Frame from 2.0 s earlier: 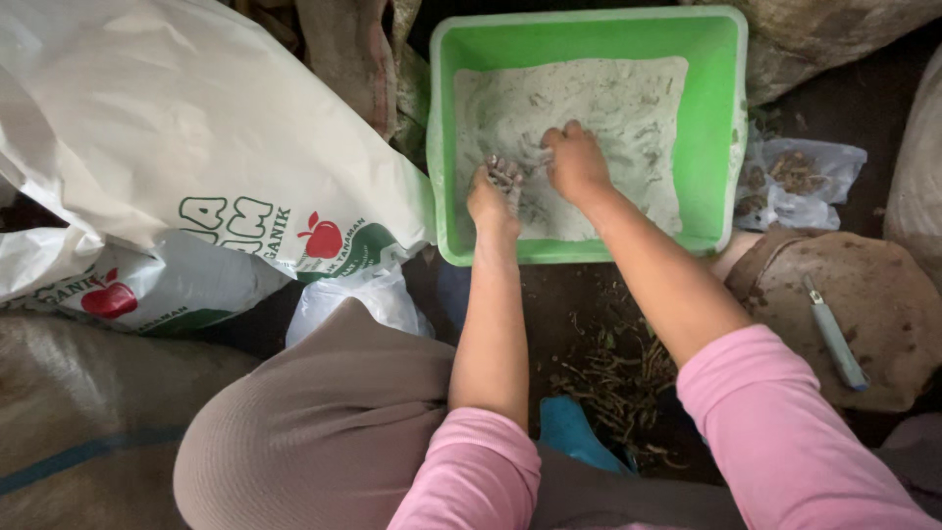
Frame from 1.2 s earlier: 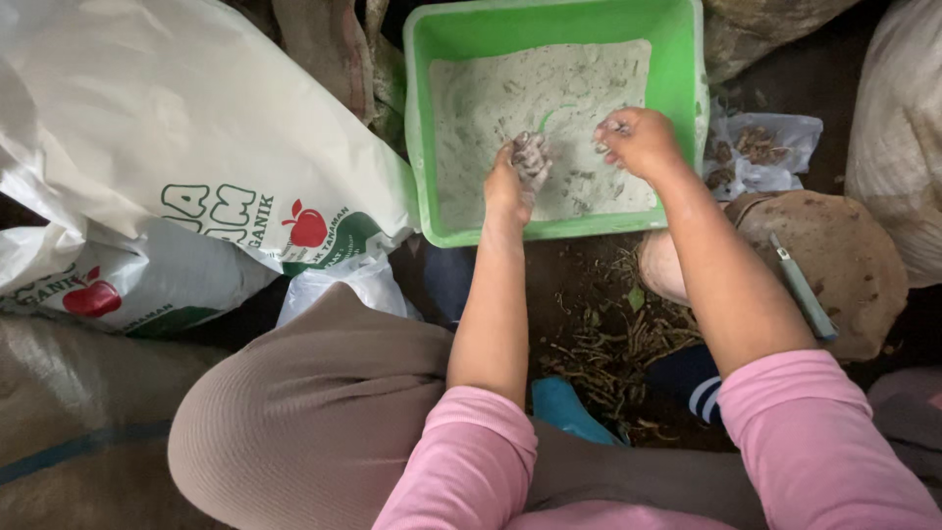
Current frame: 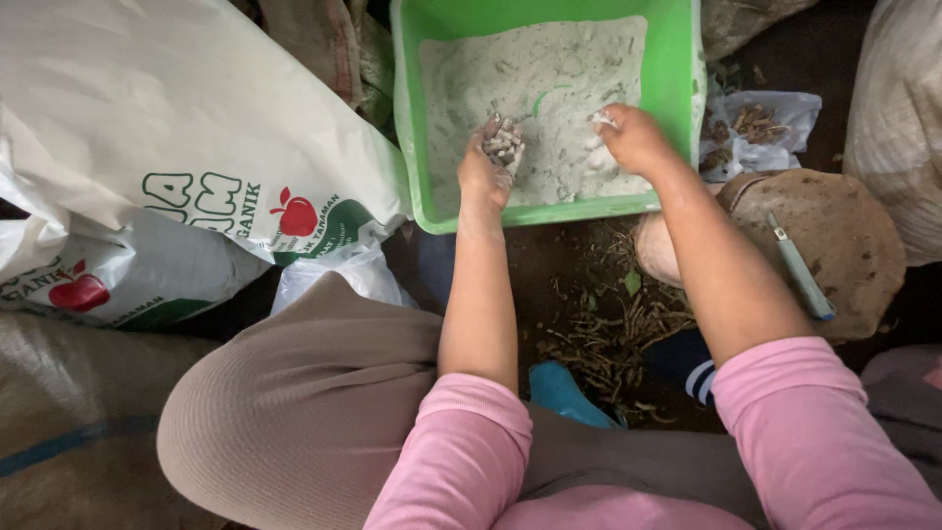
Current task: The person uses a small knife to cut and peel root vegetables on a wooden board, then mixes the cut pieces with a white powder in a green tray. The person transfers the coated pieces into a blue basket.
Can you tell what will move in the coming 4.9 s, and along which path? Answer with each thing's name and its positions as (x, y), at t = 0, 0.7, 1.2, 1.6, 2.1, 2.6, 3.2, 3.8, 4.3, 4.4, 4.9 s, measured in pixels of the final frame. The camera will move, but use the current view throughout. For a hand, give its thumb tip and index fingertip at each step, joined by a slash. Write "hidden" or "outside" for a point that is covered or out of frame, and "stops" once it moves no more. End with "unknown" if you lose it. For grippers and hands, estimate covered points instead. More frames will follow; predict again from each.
handful of powder-coated root pieces: (502, 143) (523, 143) (546, 138) (498, 130) (512, 134) (526, 136) (521, 131) (489, 134) (460, 125) (463, 128) (497, 142)
left hand: (478, 124)/(500, 109) (504, 124)/(524, 111) (524, 118)/(547, 104) (475, 115)/(494, 100) (493, 115)/(507, 104) (505, 115)/(523, 104) (499, 112)/(517, 100) (460, 117)/(479, 108) (431, 110)/(449, 93) (434, 112)/(451, 96) (468, 122)/(490, 110)
right hand: (584, 124)/(582, 108) (595, 120)/(595, 101) (596, 95)/(606, 71) (556, 154)/(559, 120) (590, 103)/(602, 81) (587, 110)/(591, 93) (551, 115)/(550, 109) (531, 121)/(534, 105) (499, 185)/(492, 164) (511, 170)/(499, 149) (563, 116)/(572, 91)

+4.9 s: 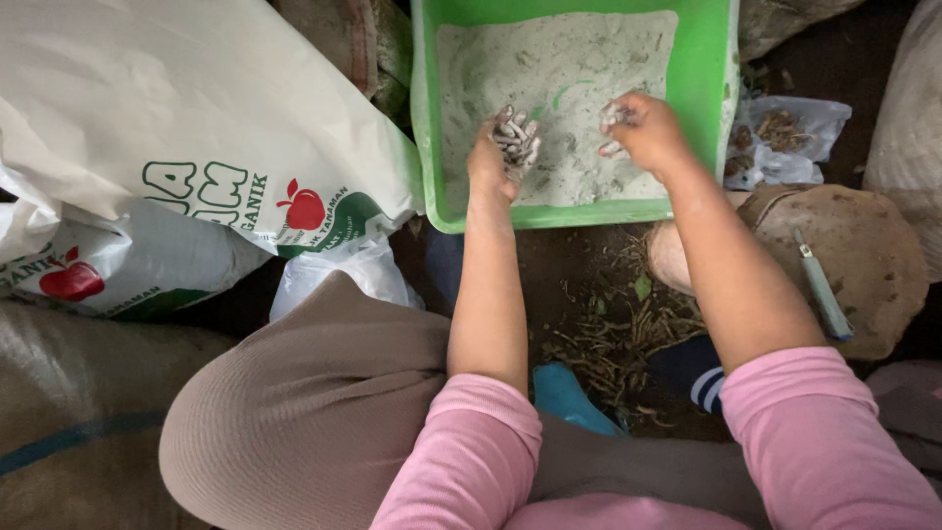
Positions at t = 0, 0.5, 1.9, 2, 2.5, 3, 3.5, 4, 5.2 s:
handful of powder-coated root pieces: (515, 140) (536, 142) (498, 131) (504, 133) (518, 135) (527, 137) (542, 138) (484, 122) (476, 106)
left hand: (487, 118)/(510, 106) (511, 117)/(533, 110) (470, 111)/(492, 95) (475, 112)/(498, 95) (492, 113)/(516, 96) (502, 115)/(524, 104) (517, 114)/(539, 104) (454, 103)/(475, 84) (442, 83)/(467, 63)
right hand: (592, 120)/(602, 93) (638, 75)/(604, 84) (584, 147)/(593, 123) (594, 133)/(600, 108) (617, 124)/(630, 100) (630, 129)/(640, 109) (568, 128)/(567, 110) (529, 153)/(521, 140) (488, 118)/(496, 83)

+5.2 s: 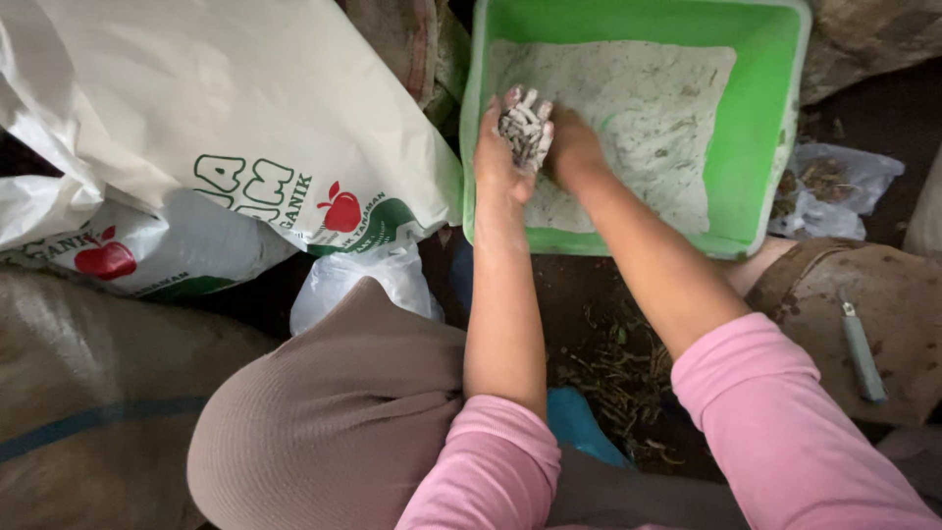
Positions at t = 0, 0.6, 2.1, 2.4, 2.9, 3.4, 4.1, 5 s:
handful of powder-coated root pieces: (524, 130) (553, 161) (561, 155) (557, 159) (567, 170) (589, 183) (545, 163) (546, 156)
left hand: (492, 104)/(521, 86) (527, 134)/(555, 115) (537, 127)/(565, 116) (530, 131)/(555, 118) (542, 144)/(570, 131) (571, 149)/(599, 142) (518, 136)/(547, 122) (521, 128)/(544, 119)
right hand: (535, 143)/(547, 109) (601, 181)/(600, 164) (593, 238)/(614, 213) (600, 210)/(598, 191) (650, 201)/(656, 178) (623, 191)/(620, 166) (606, 244)/(614, 218) (663, 157)/(676, 125)

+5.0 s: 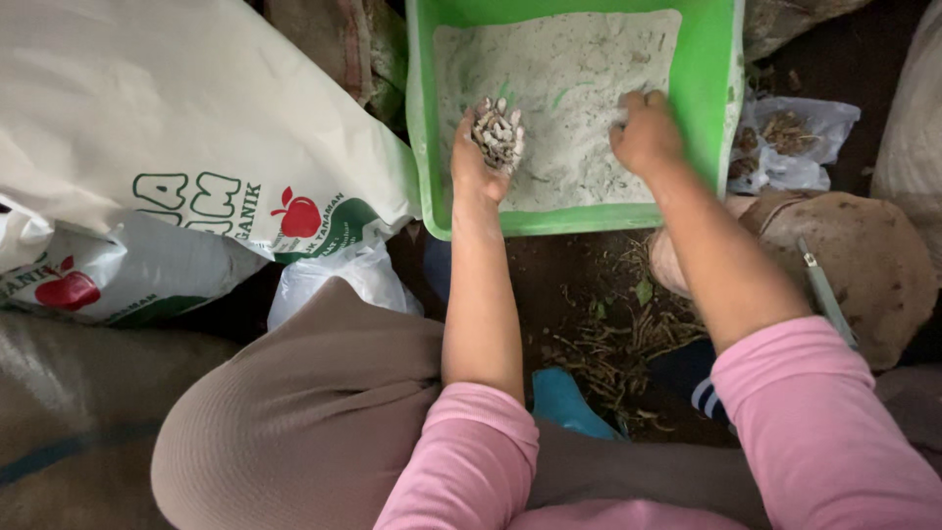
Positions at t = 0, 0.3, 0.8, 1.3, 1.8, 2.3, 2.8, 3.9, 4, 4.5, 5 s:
handful of powder-coated root pieces: (496, 135) (499, 137) (508, 146) (492, 135) (484, 131) (494, 134) (512, 132) (516, 138) (522, 137) (501, 128) (480, 132)
left hand: (467, 110)/(489, 98) (472, 115)/(492, 101) (480, 122)/(504, 109) (463, 103)/(486, 92) (454, 104)/(477, 86) (466, 109)/(485, 93) (484, 109)/(506, 94) (493, 112)/(515, 98) (497, 109)/(521, 95) (473, 100)/(496, 85) (447, 110)/(469, 88)
right hand: (609, 124)/(619, 90) (602, 115)/(612, 97) (581, 127)/(581, 109) (531, 165)/(534, 150) (546, 160)/(536, 149) (559, 150)/(554, 134) (558, 119)/(560, 98) (579, 97)/(584, 79) (560, 112)/(559, 100) (541, 196)/(566, 160) (582, 149)/(591, 125)

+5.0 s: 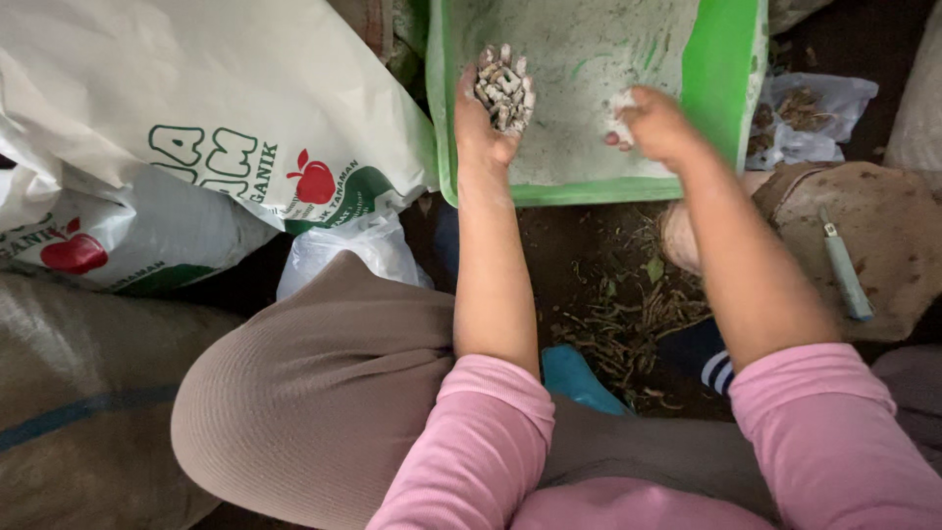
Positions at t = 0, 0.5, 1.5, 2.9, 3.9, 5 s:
handful of powder-coated root pieces: (502, 91) (520, 105) (499, 84) (509, 101) (515, 107) (532, 91)
left hand: (469, 67)/(493, 44) (491, 77)/(516, 59) (464, 54)/(488, 32) (477, 74)/(504, 55) (486, 77)/(513, 65) (502, 58)/(530, 47)
right hand: (610, 106)/(617, 84) (620, 89)/(612, 75) (530, 149)/(532, 115) (547, 145)/(545, 130) (617, 106)/(605, 81) (619, 38)/(639, 13)

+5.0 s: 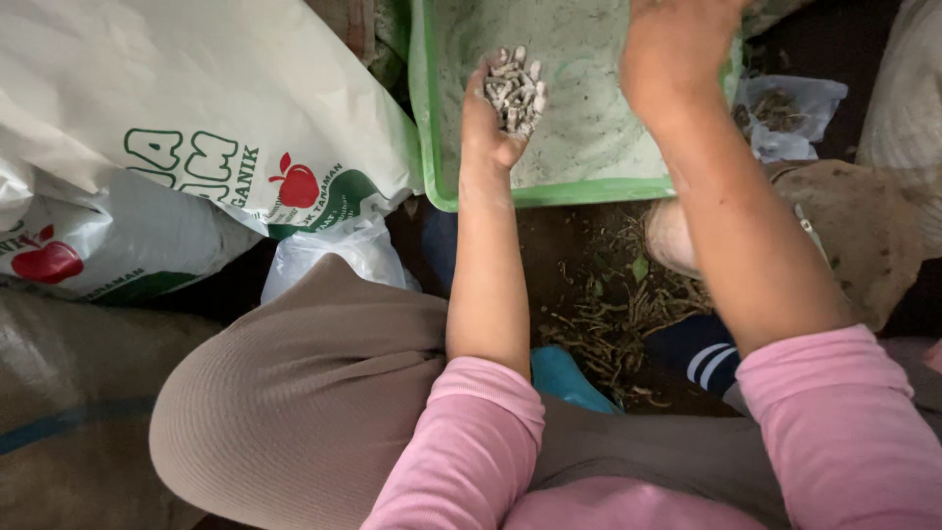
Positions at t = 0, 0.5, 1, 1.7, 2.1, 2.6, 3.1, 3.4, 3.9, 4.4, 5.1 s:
handful of powder-coated root pieces: (514, 93) (577, 60) (757, 87) (467, 57) (467, 67) (505, 94) (522, 92) (512, 76) (517, 63) (512, 53) (491, 82)
left hand: (483, 60)/(511, 50) (543, 27)/(578, 20) (731, 29)/(780, 29) (426, 26)/(451, 2) (430, 38)/(451, 20) (476, 65)/(502, 53) (496, 55)/(525, 48) (478, 43)/(503, 30) (484, 34)/(511, 27) (475, 21)/(503, 17) (456, 51)/(478, 34)
right hand: (597, 39)/(615, 15) (599, 105)/(616, 88) (582, 88)/(593, 61) (506, 179)/(498, 141) (539, 143)/(538, 122) (595, 83)/(607, 65) (575, 85)/(577, 77) (537, 151)/(545, 131) (495, 148)/(520, 92) (519, 165)/(532, 136) (568, 117)/(583, 98)

